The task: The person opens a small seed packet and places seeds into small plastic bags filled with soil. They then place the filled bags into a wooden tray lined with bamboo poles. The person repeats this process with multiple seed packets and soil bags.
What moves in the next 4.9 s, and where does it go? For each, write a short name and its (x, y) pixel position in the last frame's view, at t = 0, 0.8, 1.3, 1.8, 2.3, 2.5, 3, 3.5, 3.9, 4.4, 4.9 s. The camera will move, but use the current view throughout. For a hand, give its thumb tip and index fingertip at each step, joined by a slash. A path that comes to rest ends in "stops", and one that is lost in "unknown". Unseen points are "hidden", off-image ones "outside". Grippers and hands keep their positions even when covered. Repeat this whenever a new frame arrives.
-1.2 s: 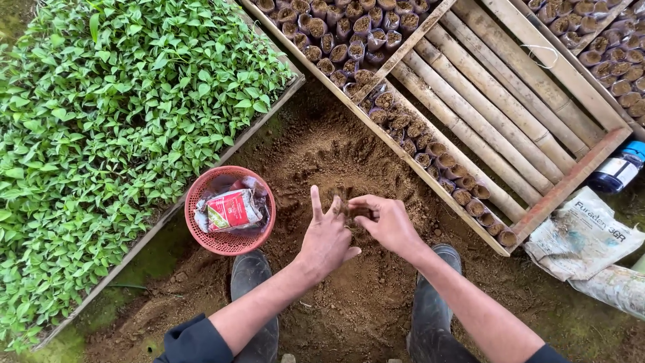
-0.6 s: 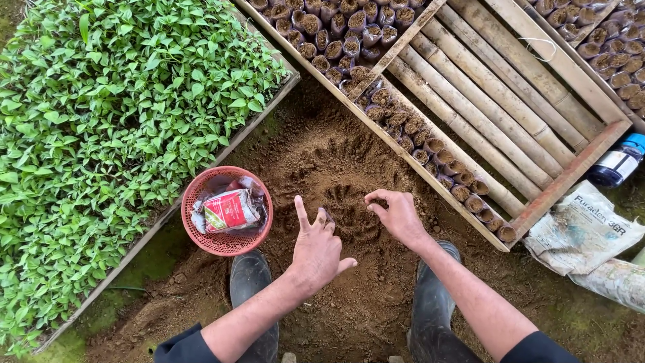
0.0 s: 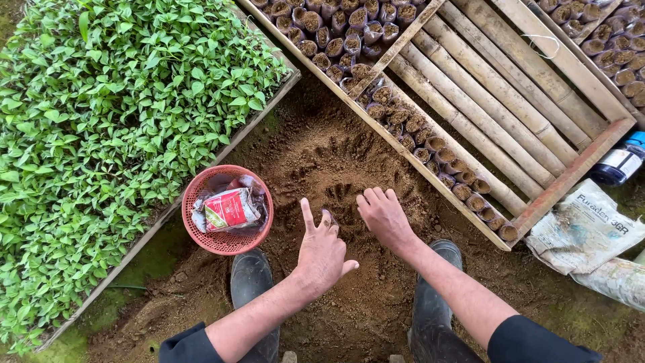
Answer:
small clear plastic soil bag: (329, 217) (338, 220) (352, 216) (330, 214) (337, 207) (333, 210) (337, 207) (311, 198) (312, 198) (311, 199) (317, 203)
left hand: (355, 264)/(323, 260) (360, 265)/(332, 259) (370, 258)/(349, 244) (352, 256)/(326, 248) (357, 246)/(334, 239) (352, 252)/(327, 245) (355, 247)/(333, 241) (313, 236)/(313, 227) (311, 235)/(314, 227) (315, 230)/(316, 226) (321, 237)/(318, 233)
right hand: (361, 207)/(363, 200) (357, 204)/(359, 207) (363, 207)/(356, 208) (370, 213)/(354, 210) (359, 210)/(353, 195) (374, 213)/(361, 212) (367, 207)/(356, 199) (333, 261)/(324, 241) (340, 262)/(320, 253) (324, 266)/(320, 249) (345, 288)/(323, 274)

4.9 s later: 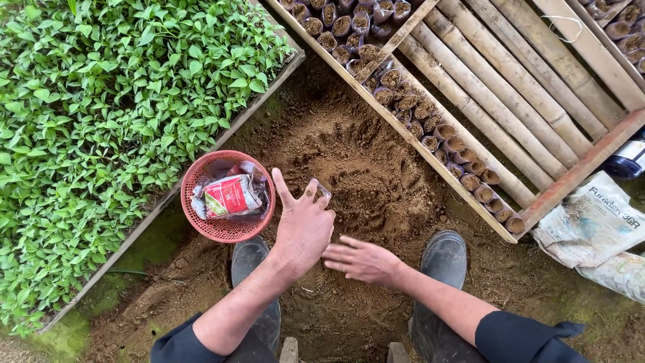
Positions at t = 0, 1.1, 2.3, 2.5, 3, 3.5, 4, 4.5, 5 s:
small clear plastic soil bag: (321, 192) (347, 203) (336, 209) (337, 209) (346, 203) (344, 205) (338, 201) (348, 202) (341, 206)
left hand: (325, 227)/(322, 223) (345, 233)/(338, 233) (343, 242)/(331, 240) (344, 243)/(332, 240) (349, 237)/(340, 233) (347, 237)/(338, 230) (344, 236)/(333, 229) (351, 244)/(343, 239) (342, 244)/(333, 242)
right hand: (348, 277)/(325, 263) (362, 199)/(351, 194) (369, 200)/(383, 210) (371, 212)/(370, 202) (357, 213)/(349, 199) (377, 204)/(367, 200) (374, 215)/(366, 199) (364, 217)/(354, 201) (372, 208)/(367, 202)

